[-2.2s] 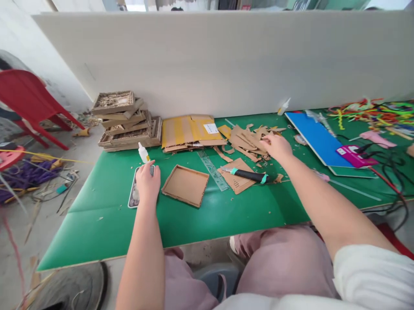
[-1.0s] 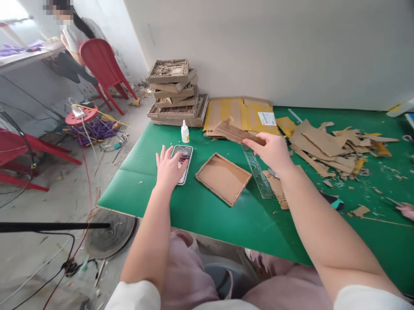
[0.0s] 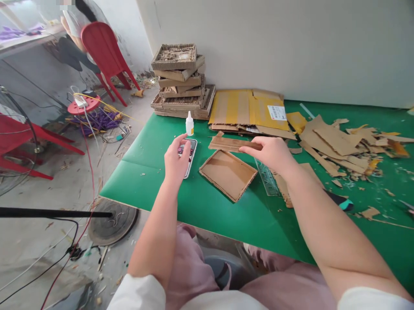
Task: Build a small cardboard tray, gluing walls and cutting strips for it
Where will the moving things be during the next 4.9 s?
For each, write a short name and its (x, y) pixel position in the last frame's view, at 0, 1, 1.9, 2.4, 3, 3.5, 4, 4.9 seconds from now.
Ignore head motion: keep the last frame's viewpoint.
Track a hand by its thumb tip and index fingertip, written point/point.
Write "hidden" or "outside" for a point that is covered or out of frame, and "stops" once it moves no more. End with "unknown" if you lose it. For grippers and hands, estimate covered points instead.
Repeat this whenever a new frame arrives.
long corrugated cardboard strip: (234, 145) (236, 152) (233, 145) (235, 144) (235, 141) (232, 145) (235, 145) (236, 154)
left hand: (189, 143)/(189, 134) (226, 155)/(230, 152) (221, 151)/(216, 132) (220, 149)/(220, 143) (217, 148)/(215, 142) (213, 146)/(214, 138) (216, 143)/(212, 129) (212, 150)/(214, 139)
right hand: (237, 147)/(253, 153) (248, 147)/(258, 161) (246, 152)/(244, 142) (250, 146)/(250, 145) (252, 143)/(258, 143) (248, 149)/(250, 154) (257, 153)/(255, 160) (253, 163)/(261, 166)

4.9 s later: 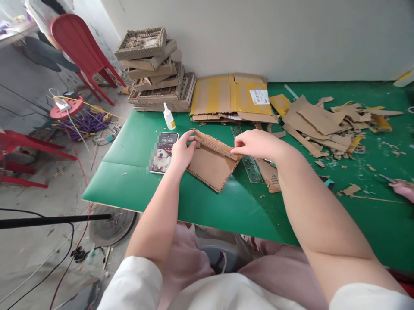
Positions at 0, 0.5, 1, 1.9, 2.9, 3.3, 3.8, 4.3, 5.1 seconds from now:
long corrugated cardboard strip: (217, 146) (217, 145) (218, 136) outside (223, 139) (224, 141) (210, 135) (211, 131) (210, 137)
shallow cardboard tray: (212, 168) (212, 168) (214, 162) (216, 156) stops
left hand: (193, 143)/(195, 131) (197, 146)/(196, 132) (194, 151)/(193, 130) (197, 147)/(197, 137) (207, 147)/(201, 136) (208, 151)/(206, 139) (198, 141)/(194, 133) (198, 138)/(193, 129) (191, 139)/(193, 128)
right hand: (233, 152)/(241, 155) (234, 151)/(241, 154) (241, 143)/(242, 145) (316, 97)/(326, 98) (247, 128)/(246, 135) (246, 127)/(245, 132) (231, 136)/(231, 134) (234, 127)/(233, 125) (231, 137)/(231, 138)

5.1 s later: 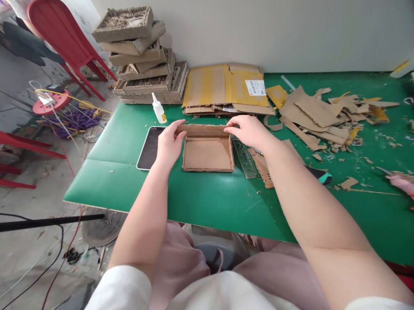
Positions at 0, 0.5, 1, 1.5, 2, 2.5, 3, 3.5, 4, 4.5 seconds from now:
long corrugated cardboard strip: (204, 131) (205, 132) (205, 132) (201, 124) (204, 122) (208, 120) (205, 125) (206, 128) stops
left hand: (183, 133)/(185, 121) (184, 136)/(186, 123) (182, 137)/(185, 122) (184, 131)/(174, 116) (182, 127)/(177, 112) (184, 133)/(182, 121) (184, 130)/(182, 120) (185, 132)/(184, 124) stops
right hand: (226, 130)/(226, 132) (226, 131)/(227, 133) (227, 133)/(226, 133) (225, 130)/(224, 128) (223, 125)/(216, 123) (228, 121)/(220, 119) (231, 127)/(223, 123) (233, 126)/(226, 127) stops

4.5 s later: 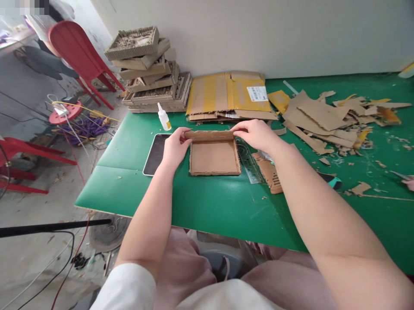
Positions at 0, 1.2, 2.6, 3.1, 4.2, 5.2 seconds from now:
long corrugated cardboard strip: (210, 136) (211, 136) (210, 132) (230, 143) (234, 204) (246, 205)
black and teal utility knife: (330, 180) (330, 180) (330, 180) (330, 180) (269, 221) (242, 240)
left hand: (190, 141)/(190, 131) (190, 141)/(193, 132) (189, 142)/(192, 134) (204, 159)/(206, 143) (225, 215)/(224, 210) (223, 232)/(228, 221)
right hand: (235, 132)/(230, 132) (236, 131)/(229, 133) (237, 127)/(230, 127) (264, 136)/(254, 131) (275, 221)/(259, 195) (254, 260)/(238, 228)

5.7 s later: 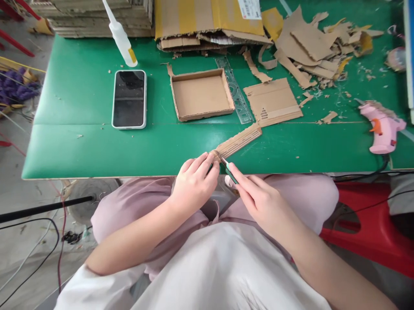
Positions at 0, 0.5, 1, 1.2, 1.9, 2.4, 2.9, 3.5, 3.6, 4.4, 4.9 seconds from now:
long corrugated cardboard strip: (237, 142) (237, 143) (238, 144) (239, 144) (238, 145) (240, 142) (197, 70) (194, 72) (195, 73) (195, 71) (198, 63)
black and teal utility knife: (230, 173) (233, 178) (248, 177) (238, 173) (234, 181) (305, 155) (302, 89) (289, 101) (288, 101) (283, 105) (285, 103)
left hand: (215, 172)/(220, 164) (214, 173)/(220, 165) (213, 174)/(218, 167) (213, 175)/(218, 166) (216, 170)/(215, 167) (213, 154)/(223, 142) (169, 77)/(169, 67) (167, 78)/(172, 67) (167, 78)/(172, 66) (162, 76)/(166, 55) (166, 68)/(168, 52)
right hand: (240, 186)/(227, 165) (248, 200)/(236, 176) (254, 194)/(245, 167) (245, 186)/(234, 163) (248, 201)/(237, 179) (306, 163)/(313, 135) (305, 84)/(315, 62) (289, 97)/(297, 78) (288, 98)/(295, 78) (285, 101)/(288, 82) (286, 100)/(290, 81)

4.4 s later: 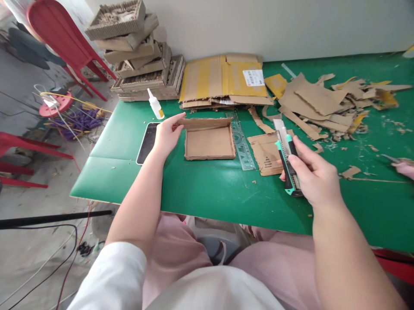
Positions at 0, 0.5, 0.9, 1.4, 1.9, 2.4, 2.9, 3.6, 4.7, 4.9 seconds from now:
long corrugated cardboard strip: (207, 123) (208, 121) (245, 141) (253, 182) (245, 203) (235, 195) (228, 214) (229, 211) (230, 193) (230, 192)
black and teal utility knife: (287, 158) (289, 158) (301, 154) (317, 157) (251, 148) (256, 156) (303, 200) (278, 194) (282, 208) (282, 208)
clear plastic stencil ruler: (242, 145) (242, 145) (242, 145) (242, 145) (242, 145) (234, 140) (247, 183) (236, 192) stops
left hand: (181, 127)/(185, 114) (182, 125)/(185, 114) (212, 150)/(207, 140) (230, 187)/(235, 176) (233, 194)/(235, 183) (238, 225)/(247, 211) (214, 226)/(236, 221) (248, 226)/(243, 197) (238, 230)/(243, 208) (240, 230)/(243, 206)
right hand: (287, 156)/(292, 138) (289, 156)/(294, 137) (303, 154)/(310, 131) (312, 161)/(317, 141) (244, 161)/(251, 152) (246, 165)/(254, 150) (281, 212)/(295, 199) (278, 207)/(275, 196) (276, 214)/(275, 205) (277, 213)/(275, 204)

